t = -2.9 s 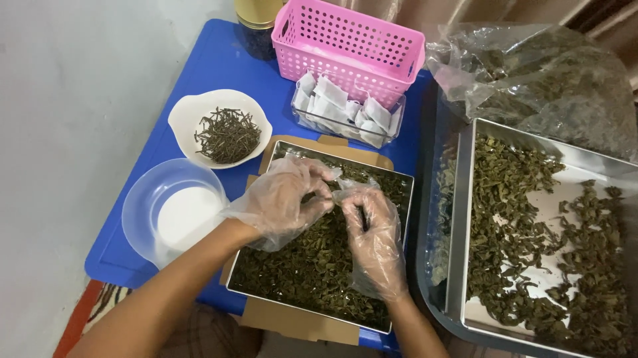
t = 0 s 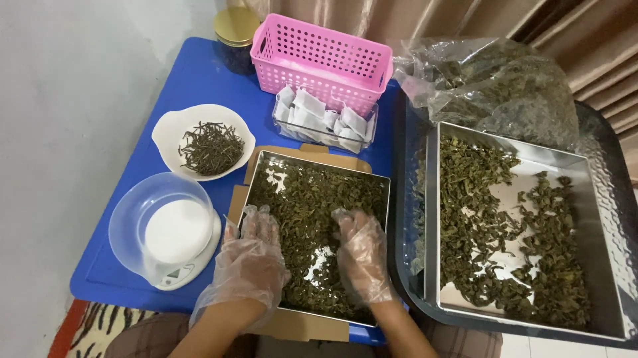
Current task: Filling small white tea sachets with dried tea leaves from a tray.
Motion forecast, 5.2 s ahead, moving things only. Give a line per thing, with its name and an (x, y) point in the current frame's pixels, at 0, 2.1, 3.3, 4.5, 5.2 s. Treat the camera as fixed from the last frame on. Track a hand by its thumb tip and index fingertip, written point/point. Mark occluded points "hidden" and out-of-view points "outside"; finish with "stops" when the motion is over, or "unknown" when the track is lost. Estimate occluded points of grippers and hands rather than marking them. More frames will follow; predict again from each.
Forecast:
left hand: (287, 273)/(273, 221) (286, 271)/(273, 215) (314, 241)/(313, 238) (286, 218)/(266, 186) (297, 200)/(287, 182)
right hand: (349, 223)/(337, 212) (328, 225)/(323, 196) (324, 224)/(321, 230) (325, 220)/(312, 189) (336, 219)/(325, 217)

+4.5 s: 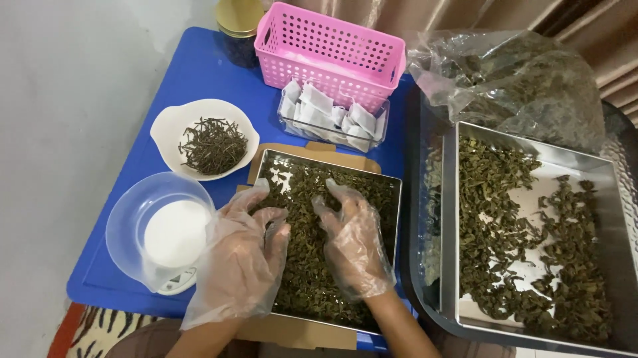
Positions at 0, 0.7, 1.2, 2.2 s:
left hand: (291, 227)/(269, 191) (302, 205)/(292, 186) (300, 218)/(296, 226) (277, 217)/(258, 201)
right hand: (331, 226)/(318, 194) (343, 227)/(331, 223) (341, 233)/(335, 230) (353, 226)/(343, 219)

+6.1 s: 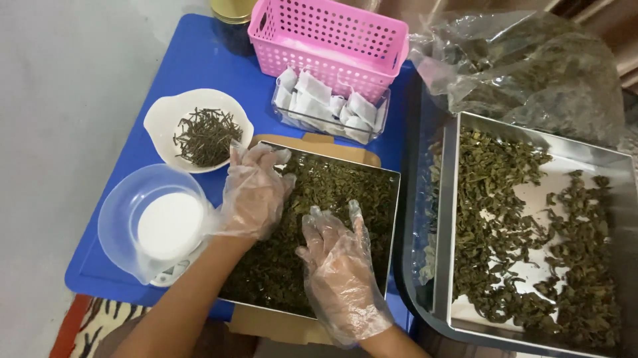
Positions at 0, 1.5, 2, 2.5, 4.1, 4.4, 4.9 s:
small dried tea stem: hidden hidden hidden hidden hidden (312, 192) (321, 214)
left hand: (284, 178)/(278, 153) (249, 153)/(264, 156) (292, 205)/(291, 196) (287, 187)/(290, 172) (280, 186)/(269, 195) (307, 194)/(305, 198) (317, 217)/(318, 216)
right hand: (339, 242)/(354, 206) (339, 242)/(349, 208) (320, 246)/(307, 202) (322, 240)/(313, 208) (323, 241)/(313, 214) (330, 223)/(329, 192) (327, 218)/(322, 219)

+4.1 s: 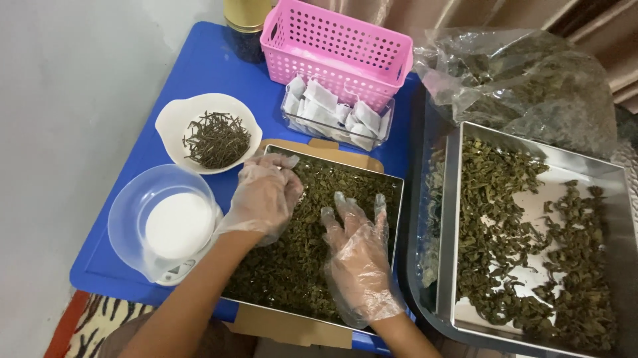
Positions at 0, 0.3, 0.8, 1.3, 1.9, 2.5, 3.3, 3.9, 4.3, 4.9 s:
pile of dried green tea leaves: (309, 237) (312, 244) (312, 244) (312, 244) (312, 244) (312, 244) (312, 244) (312, 244) (310, 239) (324, 220)
small dried tea stem: hidden (319, 194) (328, 215) (334, 211) (334, 220) (300, 190) (327, 222) (245, 145) hidden hidden
left hand: (286, 188)/(274, 196) (314, 195)/(311, 200) (323, 219)/(323, 218) (323, 210)/(320, 214) (318, 215)/(323, 215) (291, 190)/(288, 203) (320, 224)/(322, 218) (233, 148)/(225, 157) (226, 143)/(206, 116) (315, 247)/(314, 195)
right hand: (327, 242)/(318, 216) (337, 224)/(337, 194) (334, 218)/(330, 219) (348, 216)/(341, 220) (342, 215)/(338, 218) (352, 229)/(349, 226) (341, 232)/(329, 225) (325, 233)/(323, 225) (346, 248)/(359, 210) (340, 281)/(333, 241)

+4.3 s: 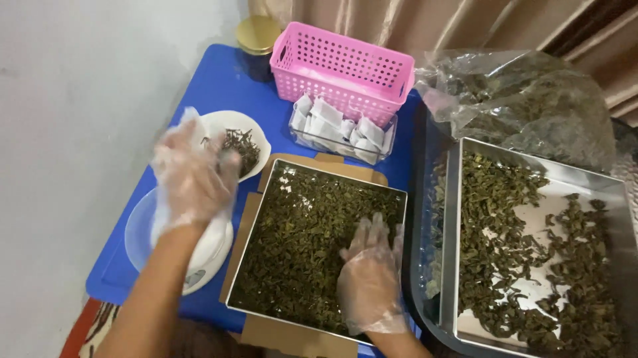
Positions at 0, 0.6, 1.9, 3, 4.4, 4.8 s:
pile of dried green tea leaves: (315, 249) (329, 230) (325, 242) (319, 243) (319, 252) (319, 252)
left hand: (237, 156)/(218, 131) (320, 256)/(319, 205) (292, 255)/(316, 216) (281, 252)/(306, 211) (306, 211)/(306, 208) (328, 243)/(326, 234)
right hand: (351, 258)/(363, 220) (345, 290)/(338, 250) (350, 223)/(343, 226) (344, 244)/(329, 217) (344, 234)/(340, 235) (337, 230)/(333, 239)

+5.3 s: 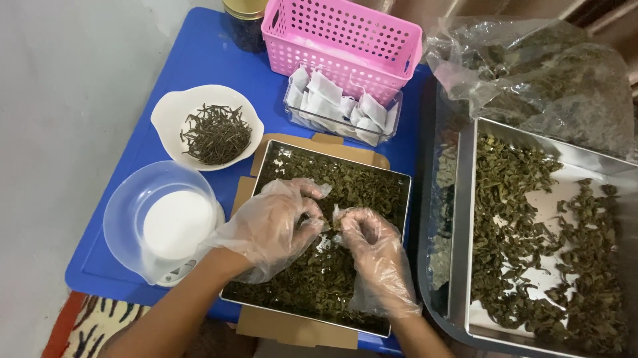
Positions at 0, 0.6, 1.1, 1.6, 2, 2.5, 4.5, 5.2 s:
pile of dried green tea leaves: (319, 247) (318, 231) (324, 236) (338, 236) (331, 234) (334, 234) (329, 231) (329, 229)
left hand: (319, 225)/(316, 223) (296, 238)/(307, 178) (298, 256)/(314, 199) (331, 288)/(344, 210) (316, 250)/(325, 187) (323, 273)/(338, 199) (294, 256)/(310, 193) (283, 244)/(305, 202)
right hand: (344, 221)/(338, 222) (342, 288)/(334, 225) (341, 246)/(358, 206) (333, 254)/(344, 225) (335, 276)/(344, 248) (359, 247)/(356, 228) (324, 265)/(323, 272) (325, 279)/(328, 288)

